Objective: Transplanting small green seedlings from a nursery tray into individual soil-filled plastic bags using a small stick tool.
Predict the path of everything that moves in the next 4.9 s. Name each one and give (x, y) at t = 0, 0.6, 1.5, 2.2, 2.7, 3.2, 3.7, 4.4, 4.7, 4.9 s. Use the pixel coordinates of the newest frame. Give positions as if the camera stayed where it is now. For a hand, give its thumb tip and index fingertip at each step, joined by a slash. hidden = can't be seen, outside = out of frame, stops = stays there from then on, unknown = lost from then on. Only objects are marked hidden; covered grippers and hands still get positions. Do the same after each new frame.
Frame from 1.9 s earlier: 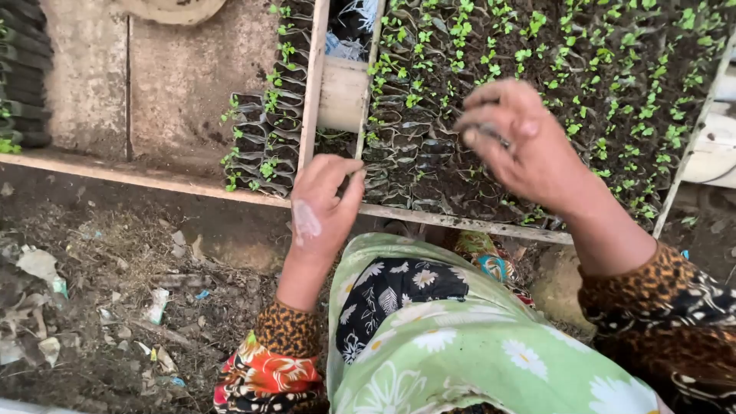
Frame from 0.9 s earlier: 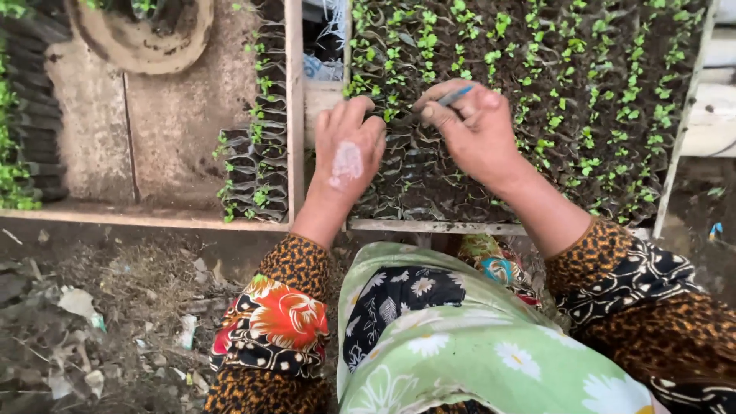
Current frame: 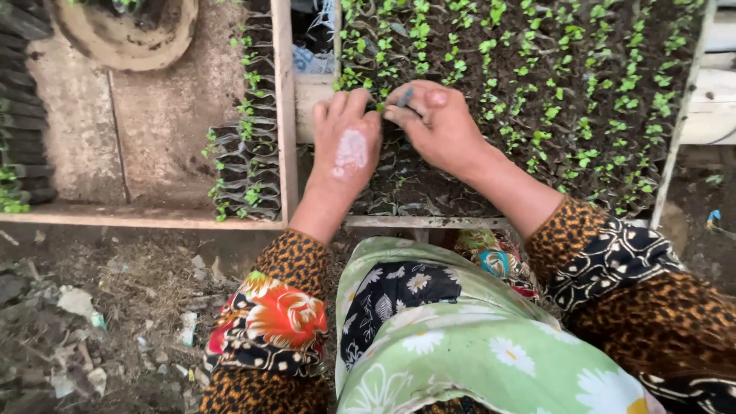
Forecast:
small blue stick tool: (404, 100) (443, 154) (459, 149) (441, 170) (402, 126) (435, 106) (435, 171) (425, 130) (419, 126) (428, 125)
tiny green seedling: hidden hidden (432, 175) (395, 187) (366, 162) (366, 163) (376, 139) (379, 130) stops
left hand: (375, 128)/(371, 135) (372, 180)/(373, 168) (445, 208)/(424, 178) (384, 187)/(386, 182) (361, 168)/(362, 165) (359, 164)/(356, 162) (368, 139)/(370, 142) (370, 137)/(364, 136) stops
right hand: (390, 109)/(389, 108) (451, 170)/(454, 162) (439, 166)/(435, 169) (448, 187)/(446, 192) (387, 133)/(383, 130) (412, 114)/(401, 126) (434, 181)/(429, 172) (408, 129)/(399, 127) (400, 130)/(393, 127) (413, 125)/(404, 129)

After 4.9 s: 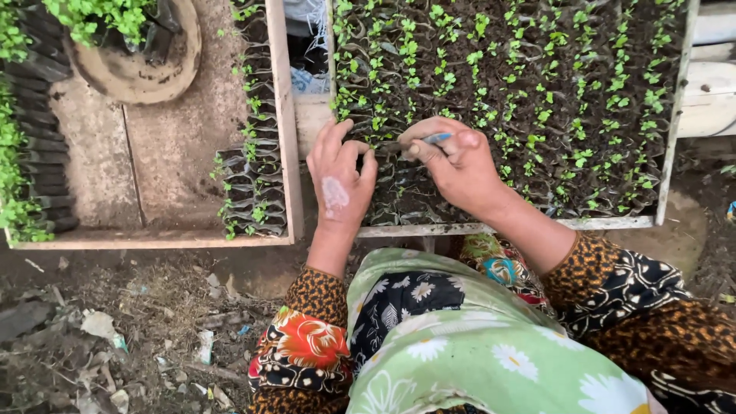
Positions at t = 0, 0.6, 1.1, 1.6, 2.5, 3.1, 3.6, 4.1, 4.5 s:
small blue stick tool: (421, 141) (432, 138) (424, 129) (450, 132) (422, 186) (442, 179) (427, 204) (423, 183) (429, 191)
tiny green seedling: hidden hidden hidden hidden hidden hidden hidden (405, 192) (406, 216)
left hand: (369, 153)/(364, 154) (372, 155)/(367, 154) (360, 165)/(364, 159) (379, 162)/(378, 163) (332, 286)/(326, 278) (394, 216)/(394, 208) (388, 243)/(384, 234) (389, 247)/(384, 238) (396, 240)/(390, 226)
right hand: (407, 143)/(399, 146) (417, 139)/(408, 140) (407, 135)/(399, 134) (432, 130)/(423, 135) (426, 202)/(438, 191) (439, 187)/(429, 177) (425, 187)/(419, 200) (426, 189)/(421, 184) (424, 191)/(423, 186)

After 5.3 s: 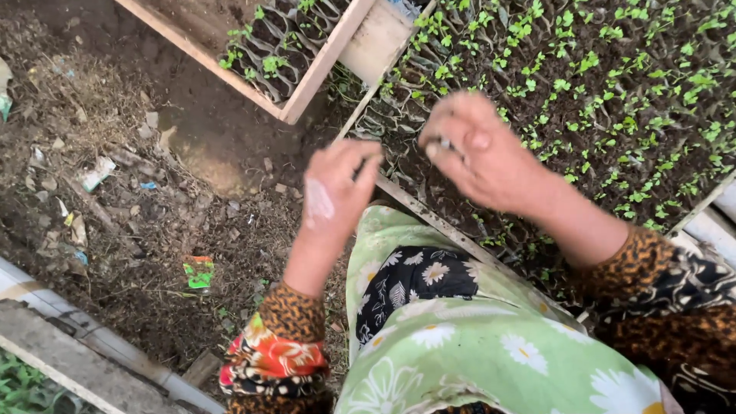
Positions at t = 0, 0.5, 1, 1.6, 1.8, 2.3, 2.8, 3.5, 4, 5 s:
small blue stick tool: (442, 144) (396, 95) (448, 70) (430, 92) (425, 80) (419, 99) (387, 160) outside outside (527, 209)
small soil-filled plastic bag with seedling: hidden hidden hidden hidden hidden hidden hidden outside outside (466, 232)
tiny green seedling: (383, 151) (361, 121) (385, 105) (387, 93) (387, 87) (379, 101) hidden hidden hidden hidden
leafy green seedling cluster: hidden hidden hidden hidden hidden hidden hidden hidden outside (469, 206)
left hand: (379, 159)/(382, 153) (355, 124)/(355, 117) (379, 110)/(379, 104) (367, 104)/(365, 127) (368, 111)/(368, 127) (370, 144)/(374, 130) (314, 173)/(311, 159) (239, 118)/(246, 104) (217, 68)/(223, 45) (471, 242)/(470, 226)
right hand: (430, 138)/(423, 139) (384, 104)/(383, 102) (431, 70)/(427, 77) (411, 98)/(408, 101) (403, 87)/(405, 103) (419, 123)/(426, 116) (387, 186)/(382, 165) outside outside (492, 224)/(482, 220)

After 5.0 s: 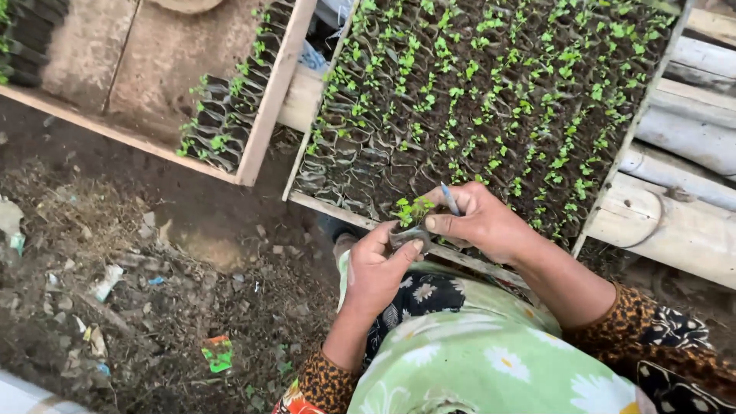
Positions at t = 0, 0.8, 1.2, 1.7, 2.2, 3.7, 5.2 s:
small blue stick tool: (450, 200) (419, 184) (409, 206) (410, 209) (409, 213) (375, 222) (422, 177)
small soil-filled plastic bag with seedling: (409, 235) (386, 244) (388, 245) (386, 246) (391, 248) (348, 246) (369, 238)
small green seedling sprig: (421, 206) (402, 189) (388, 186) (388, 186) (388, 186) hidden hidden
leafy green seedling cluster: (405, 212) (364, 218) (365, 219) (368, 221) (372, 221) hidden (374, 195)
left hand: (418, 242)/(414, 229) (387, 245)/(390, 239) (396, 246)/(392, 236) (402, 242)/(391, 233) (401, 250)/(398, 242) (362, 256)/(346, 230) (382, 248)/(371, 216)
right hand: (425, 221)/(418, 220) (420, 195)/(414, 185) (388, 229)/(385, 224) (385, 240)/(392, 236) (387, 234)/(390, 238) (354, 247)/(353, 231) (403, 200)/(398, 199)

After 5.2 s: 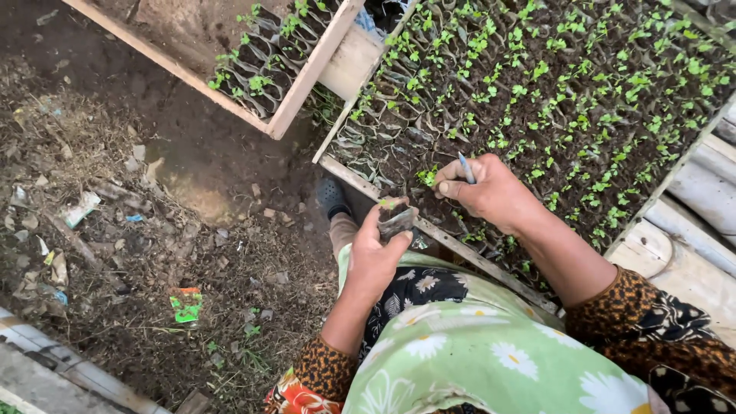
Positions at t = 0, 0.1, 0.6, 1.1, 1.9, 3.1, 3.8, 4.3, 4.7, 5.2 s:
small blue stick tool: (467, 170) (467, 169) (468, 167) (462, 157) (420, 188) (491, 202) (456, 205) (425, 197) (451, 123) (284, 61)
small soil-filled plastic bag with seedling: (397, 221) (399, 219) (397, 214) (383, 207) (394, 199) (418, 209) (405, 202) (387, 192) (355, 183) (279, 82)
left hand: (409, 234)/(403, 198) (411, 233)/(407, 196) (408, 227)/(404, 190) (398, 223)/(392, 186) (386, 190)/(402, 178) (398, 205)/(427, 199) (400, 203)/(408, 178) (385, 189)/(397, 179) (351, 182)/(373, 165) (269, 92)/(282, 43)
right hand: (441, 189)/(435, 188) (442, 190)/(438, 186) (439, 187)/(433, 178) (439, 179)/(427, 170) (394, 189)/(379, 164) (462, 209)/(445, 214) (416, 210)/(411, 217) (399, 209)/(391, 210) (409, 127)/(393, 149) (269, 83)/(283, 81)

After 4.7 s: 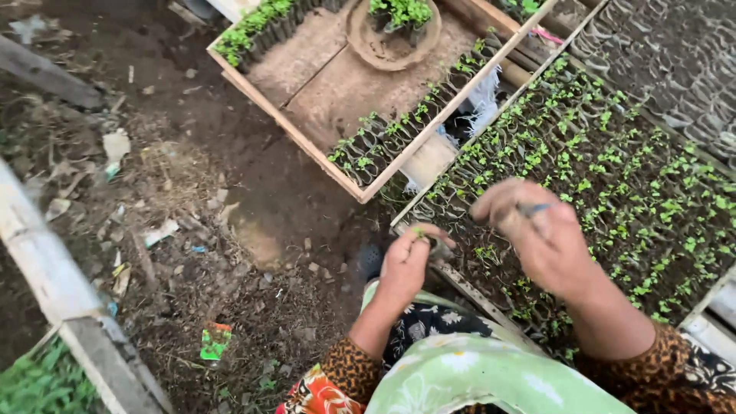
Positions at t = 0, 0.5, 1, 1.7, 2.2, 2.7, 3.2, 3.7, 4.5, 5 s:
small blue stick tool: (527, 210) (402, 154) (401, 95) (449, 98) (515, 273) (496, 265) (518, 262) (499, 258) (473, 203) (527, 207)
small soil-filled plastic bag with seedling: (432, 245) (388, 159) (386, 102) (382, 117) stops
leafy green seedling cluster: (486, 253) (486, 253) (486, 253) (486, 253) (486, 253) (486, 253) (486, 256) (479, 253) (447, 198) (454, 205)
left hand: (431, 243)/(450, 234) (383, 171)/(397, 141) (348, 69)/(366, 79) (367, 104)/(371, 104) (420, 171)/(441, 171) (439, 229)/(458, 231) (479, 259)/(488, 234) (474, 249)/(480, 247) (440, 194)/(446, 193) (450, 205)/(454, 198)
right hand: (498, 208)/(481, 221) (390, 166)/(396, 166) (395, 104)/(398, 106) (441, 102)/(438, 100) (502, 278)/(504, 269) (489, 273)/(492, 266) (494, 268)/(494, 264) (482, 263)/(483, 261) (466, 206)/(462, 205) (522, 201)/(509, 205)

